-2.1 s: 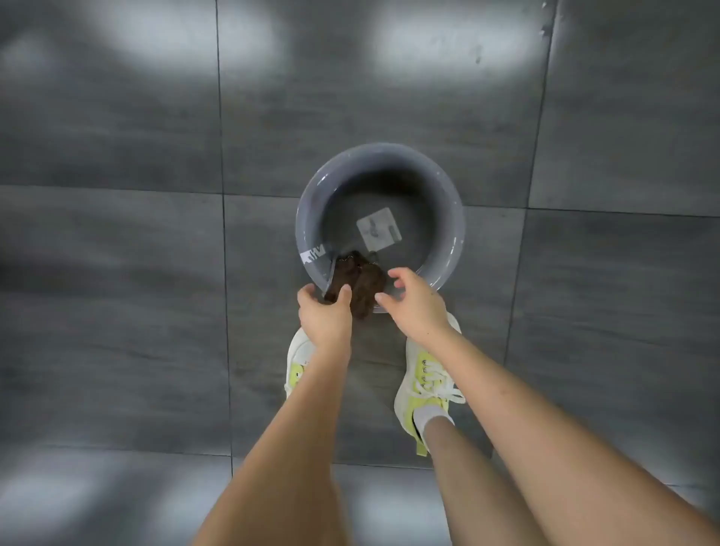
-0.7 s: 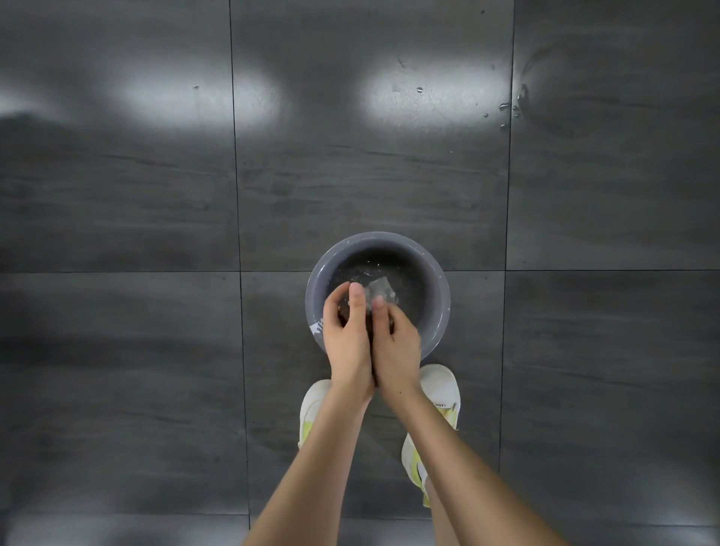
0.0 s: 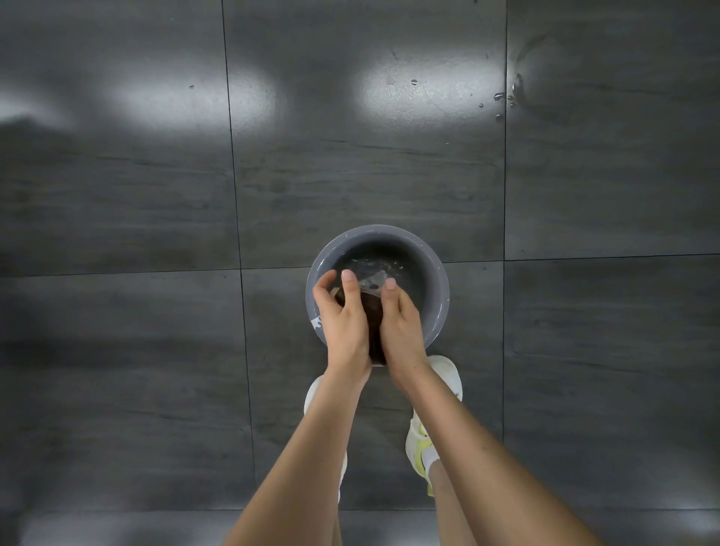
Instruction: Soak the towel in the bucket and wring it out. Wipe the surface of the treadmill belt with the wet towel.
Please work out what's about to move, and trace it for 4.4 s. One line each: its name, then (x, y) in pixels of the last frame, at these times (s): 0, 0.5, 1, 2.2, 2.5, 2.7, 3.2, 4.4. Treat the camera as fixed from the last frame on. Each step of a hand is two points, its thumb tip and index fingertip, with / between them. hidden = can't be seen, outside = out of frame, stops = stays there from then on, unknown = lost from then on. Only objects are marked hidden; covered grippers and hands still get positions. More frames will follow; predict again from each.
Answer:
brown towel: (369, 319) (360, 336) outside hidden hidden hidden hidden hidden
left hand: (349, 270)/(344, 269) (317, 279)/(350, 284) outside/(486, 544) unknown
right hand: (386, 276)/(363, 291) (367, 319)/(381, 291) outside unknown

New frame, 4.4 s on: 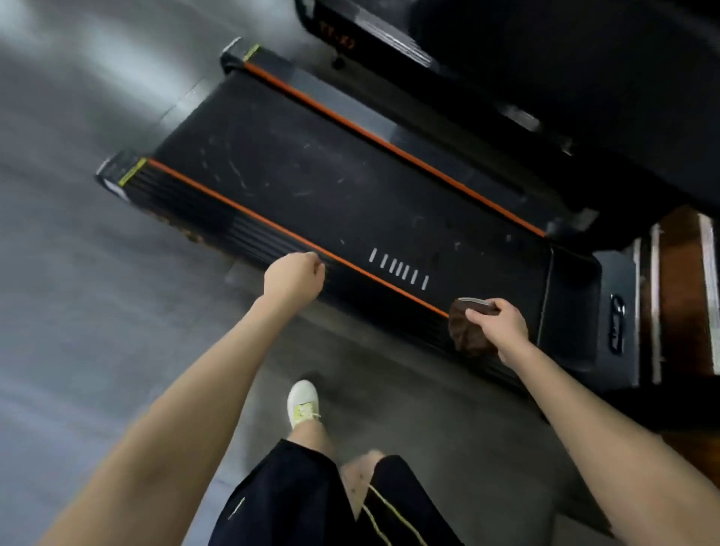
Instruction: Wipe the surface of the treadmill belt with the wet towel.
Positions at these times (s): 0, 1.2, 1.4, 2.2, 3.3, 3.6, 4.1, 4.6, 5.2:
brown towel: (471, 325) (494, 300) (522, 321) (530, 308) (536, 288) (539, 273) (535, 268) (541, 266) (524, 257)
left hand: (319, 260)/(310, 273) (448, 281)/(448, 278) (474, 287)/(475, 284) (491, 285)/(493, 277) (494, 274)/(492, 267) (495, 261)/(491, 254) (494, 260)/(491, 255) (495, 256)/(491, 249) (494, 248)/(490, 237)
right hand: (464, 309)/(476, 306) (498, 292)/(501, 293) (521, 313)/(536, 312) (525, 307)/(531, 299) (531, 286)/(535, 281) (534, 269)/(539, 265) (529, 264)/(534, 261) (538, 263)/(542, 259) (517, 256)/(523, 250)

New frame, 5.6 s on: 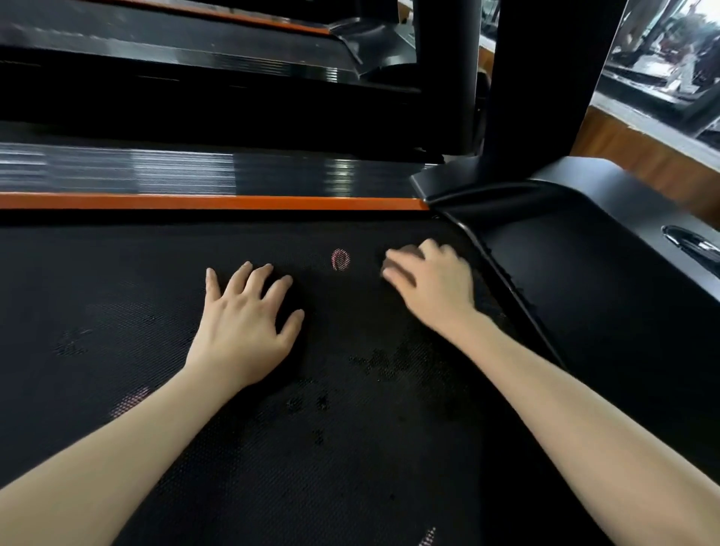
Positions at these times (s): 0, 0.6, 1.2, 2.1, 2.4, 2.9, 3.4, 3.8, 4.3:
brown towel: (407, 262) (388, 228) (374, 230) (348, 234) (352, 323) (367, 251) (392, 374) (383, 339) (427, 382)
left hand: (303, 308)/(285, 280) (301, 308)/(285, 279) (304, 308)/(286, 282) (296, 307)/(278, 270) (289, 305)/(277, 270) (289, 303)/(277, 269) (287, 305)/(275, 272) (287, 304)/(275, 271) (281, 306)/(274, 270)
right hand: (387, 267)/(391, 250) (374, 225)/(383, 212) (357, 226)/(366, 218) (329, 226)/(336, 219) (330, 335)/(328, 317) (348, 258)/(354, 231) (380, 399)/(370, 366) (363, 357)/(367, 315) (411, 378)/(417, 353)

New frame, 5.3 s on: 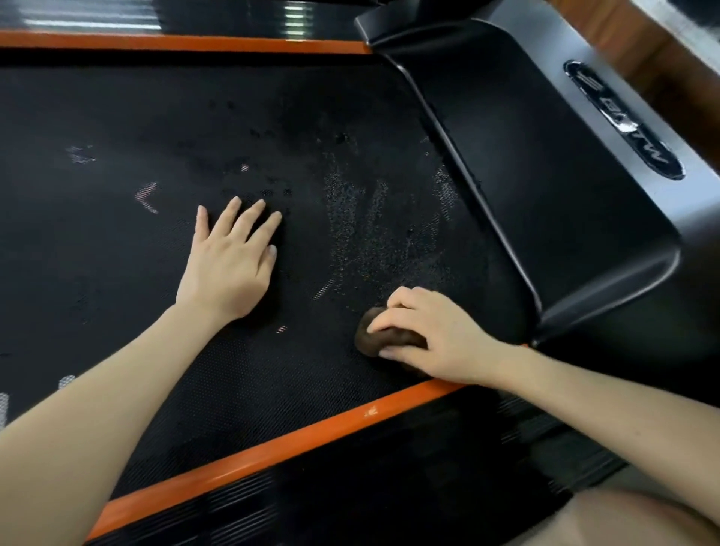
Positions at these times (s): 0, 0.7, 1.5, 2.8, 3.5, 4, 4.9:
brown towel: (388, 333) (390, 237) (319, 300) (271, 322) (310, 160) (252, 212) (264, 121)
left hand: (273, 245)/(272, 213) (272, 245)/(270, 216) (254, 245)/(262, 220) (202, 265)/(201, 235) (135, 147)/(130, 118) (151, 156)/(167, 132) (152, 156)/(167, 133)
right hand: (378, 351)/(372, 335) (372, 226)/(372, 220) (299, 306)/(306, 292) (244, 343)/(241, 320) (288, 161)/(298, 156) (225, 225)/(232, 221) (237, 117)/(253, 116)

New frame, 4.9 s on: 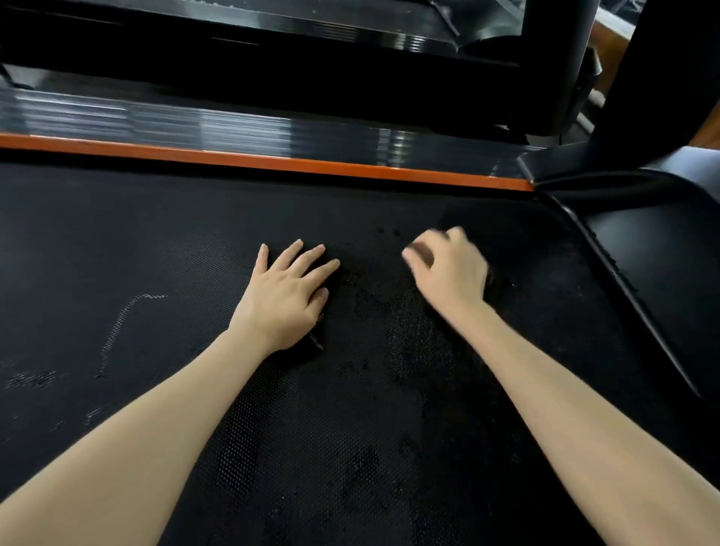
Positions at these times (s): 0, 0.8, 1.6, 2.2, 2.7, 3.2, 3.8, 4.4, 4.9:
brown towel: (430, 254) (448, 236) (427, 220) (398, 192) (400, 201) (381, 223) (403, 290) (384, 500) (436, 349)
left hand: (328, 286)/(337, 256) (320, 248)/(320, 219) (317, 250)/(320, 220) (317, 248)/(320, 221) (316, 249)/(319, 221) (314, 247)/(319, 219) (311, 246)/(316, 220) (265, 380)/(263, 341) (264, 380)/(262, 341)
right hand: (405, 249)/(417, 246) (425, 235)/(435, 230) (402, 231)/(423, 203) (383, 185)/(396, 176) (385, 193)/(398, 191) (362, 217)/(377, 213) (388, 282)/(402, 282) (355, 498)/(377, 476) (418, 371)/(432, 331)

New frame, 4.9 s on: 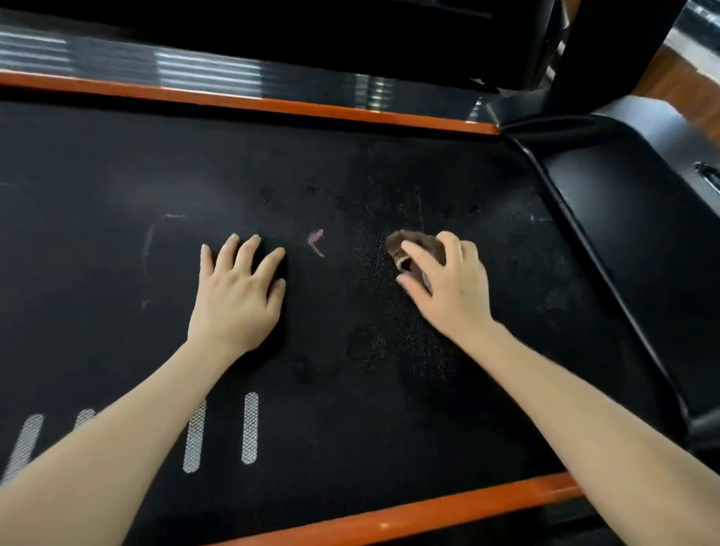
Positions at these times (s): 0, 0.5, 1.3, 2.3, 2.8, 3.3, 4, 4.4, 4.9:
brown towel: (415, 256) (372, 376) (326, 422) (338, 233) (294, 328) (305, 317) (332, 206) (313, 277) (324, 210)
left hand: (280, 278)/(273, 255) (280, 279)/(275, 254) (277, 279)/(276, 249) (250, 248)/(247, 217) (249, 251)/(251, 224) (249, 250)/(253, 221) (255, 206)/(254, 181) stops
right hand: (402, 272)/(412, 243) (348, 411)/(360, 357) (302, 421)/(320, 404) (334, 225)/(349, 209) (269, 341)/(277, 326) (285, 321)/(289, 310) (320, 196)/(327, 199) (301, 277)/(303, 273) (311, 212)/(311, 212)

